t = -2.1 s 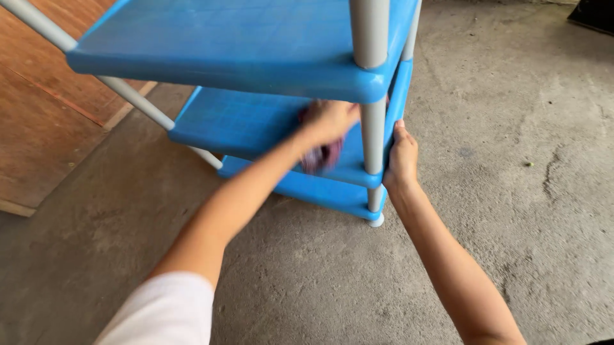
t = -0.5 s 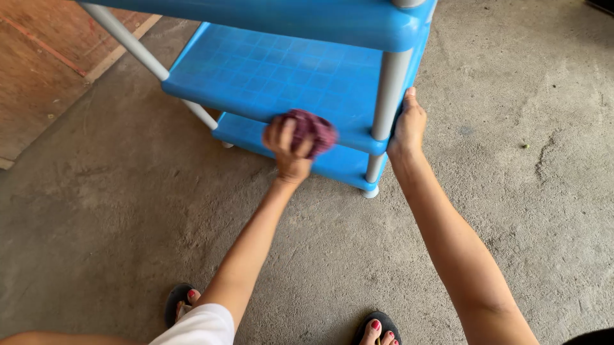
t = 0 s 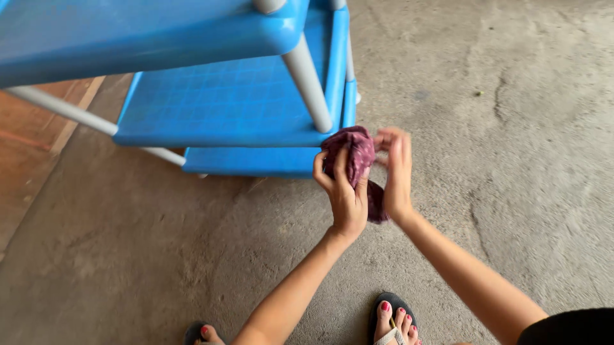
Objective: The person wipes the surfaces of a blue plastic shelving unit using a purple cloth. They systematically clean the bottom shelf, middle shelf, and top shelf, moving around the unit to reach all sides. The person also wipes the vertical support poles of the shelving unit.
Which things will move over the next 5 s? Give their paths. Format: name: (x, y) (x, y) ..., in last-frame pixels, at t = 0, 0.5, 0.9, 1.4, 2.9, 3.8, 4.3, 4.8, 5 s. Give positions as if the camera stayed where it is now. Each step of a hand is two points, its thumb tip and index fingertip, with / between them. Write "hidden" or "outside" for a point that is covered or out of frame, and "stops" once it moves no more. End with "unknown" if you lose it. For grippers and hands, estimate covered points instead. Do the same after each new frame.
purple cloth: (353, 163) (353, 118) (354, 26) (360, 94) (147, 94) (51, 125) (156, 113) (148, 45) (158, 37)
left hand: (364, 169)/(343, 147) (357, 113)/(336, 102) (348, 115)/(340, 99) (344, 114)/(335, 99) (1, 86)/(48, 64) outside/(20, 77) (48, 100)/(69, 87) (33, 100)/(64, 93) (37, 99)/(74, 100)
right hand: (396, 142)/(382, 132) (364, 107)/(367, 86) (358, 20)/(362, 11) (361, 86)/(369, 73) (115, 80)/(122, 55) (54, 146)/(7, 85) (163, 124)/(138, 64) (106, 21)/outside (122, 14)/outside

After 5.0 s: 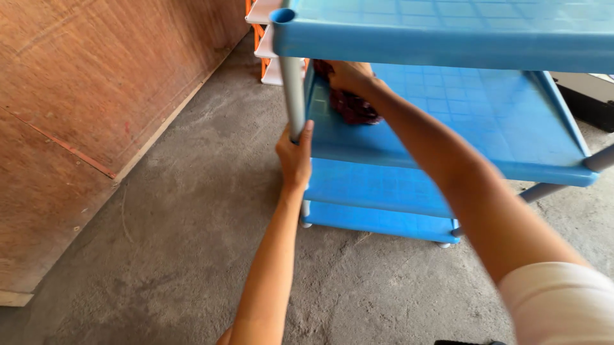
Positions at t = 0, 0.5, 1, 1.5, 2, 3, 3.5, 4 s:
purple cloth: (350, 98) (356, 111) (370, 92) (375, 78) (422, 97) (360, 119) (343, 97) (361, 116)
left hand: (310, 122)/(311, 128) (315, 123)/(315, 128) (309, 126)/(309, 139) (314, 126)/(314, 135) (315, 127)/(316, 127) (318, 133)/(310, 119) (317, 129)/(309, 119) (309, 126)/(308, 139)
right hand: (333, 77)/(323, 58) (330, 86)/(325, 78) (350, 54)/(355, 41) (329, 55)/(335, 37) (388, 56)/(392, 46) (346, 107)/(343, 85) (325, 70)/(319, 53) (338, 106)/(314, 93)

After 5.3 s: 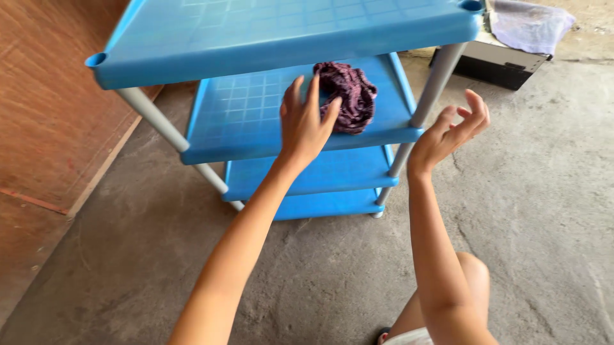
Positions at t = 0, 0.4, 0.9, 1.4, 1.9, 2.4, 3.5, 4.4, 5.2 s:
purple cloth: (345, 97) (340, 115) (370, 152) (372, 155) (374, 120) (368, 109) (323, 100) (260, 108) (380, 94)
left hand: (339, 102)/(314, 74) (364, 86)/(348, 71) (403, 116)/(407, 108) (402, 144)/(411, 126) (390, 77)/(388, 77) (391, 67)/(388, 61) (322, 57)/(316, 59) (283, 87)/(278, 84) (401, 49)/(398, 48)
right hand: (452, 105)/(456, 90) (443, 101)/(407, 100) (456, 108)/(418, 119) (453, 115)/(419, 124) (455, 110)/(414, 116) (455, 108)/(420, 119) (457, 109)/(422, 123) (458, 117)/(423, 129) (460, 110)/(424, 120)

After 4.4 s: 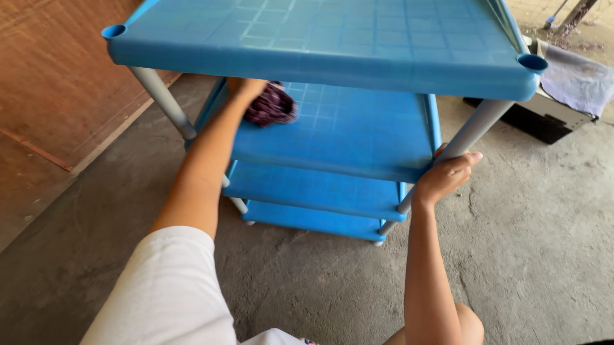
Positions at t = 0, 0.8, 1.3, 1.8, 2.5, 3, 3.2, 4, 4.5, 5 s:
purple cloth: (270, 104) (398, 112) (361, 179) (287, 124) (392, 152) (239, 144) (251, 151) (281, 160) (344, 183) outside
left hand: (297, 86)/(293, 82) (429, 70)/(427, 68) (395, 158)/(400, 139) (298, 82)/(295, 85) (423, 123)/(421, 116) (237, 98)/(234, 96) (246, 107)/(243, 113) (276, 120)/(273, 109) (355, 114)/(380, 114) outside
right hand: (477, 158)/(436, 161) (480, 151)/(439, 152) (469, 146)/(430, 150) (473, 149)/(435, 152) (471, 151)/(434, 148) (465, 151)/(426, 153) (468, 150)/(431, 151) (470, 149)/(437, 152) (470, 150)/(460, 139) (479, 90)/(448, 98)

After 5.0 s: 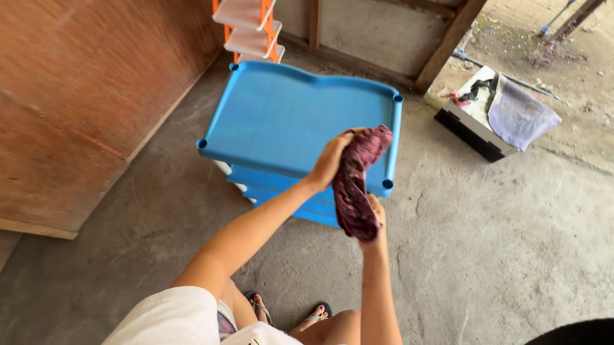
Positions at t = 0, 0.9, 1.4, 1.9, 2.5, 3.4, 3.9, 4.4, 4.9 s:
purple cloth: (358, 180) (315, 140) (328, 125) (286, 99) (274, 101) (255, 111) (268, 90) (275, 89) (279, 94)
left hand: (349, 135)/(368, 134) (239, 124)/(226, 110) (243, 120)/(232, 105) (241, 118)/(231, 103) (231, 96)/(234, 96) (234, 101)/(240, 97) (238, 99)/(241, 98) (244, 102)/(238, 98) (231, 92)/(242, 98)
right hand: (365, 193)/(358, 189) (307, 121)/(327, 104) (321, 113)/(331, 94) (279, 91)/(288, 73) (262, 81)/(260, 71) (233, 108)/(229, 96) (259, 70)/(262, 59) (257, 68)/(259, 64) (259, 80)/(260, 69)

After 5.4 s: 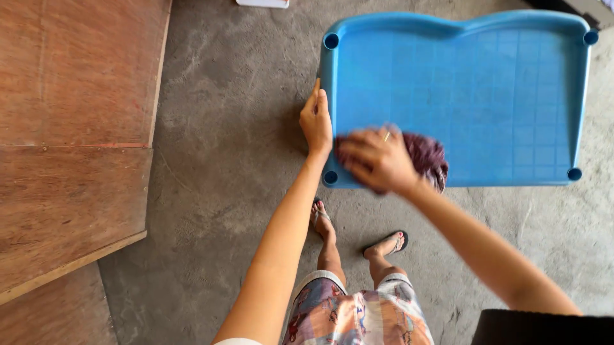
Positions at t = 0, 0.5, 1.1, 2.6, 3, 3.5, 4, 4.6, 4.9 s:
purple cloth: (401, 161) (427, 111) (507, 129) (511, 112) (527, 100) (525, 115) (528, 118) (511, 105) (544, 76)
left hand: (320, 91)/(317, 79) (322, 92)/(317, 80) (326, 86)/(319, 73) (459, 168)/(443, 103) (452, 169)/(448, 101) (456, 167)/(451, 99) (460, 166)/(455, 103) (461, 147)/(410, 173) (464, 148)/(413, 175)
right hand: (350, 165)/(346, 150) (395, 110)/(403, 79) (500, 106)/(526, 83) (506, 111)/(517, 79) (513, 106)/(530, 74) (515, 120)/(529, 87) (515, 119)/(535, 88) (514, 98)/(511, 72) (527, 83)/(542, 48)

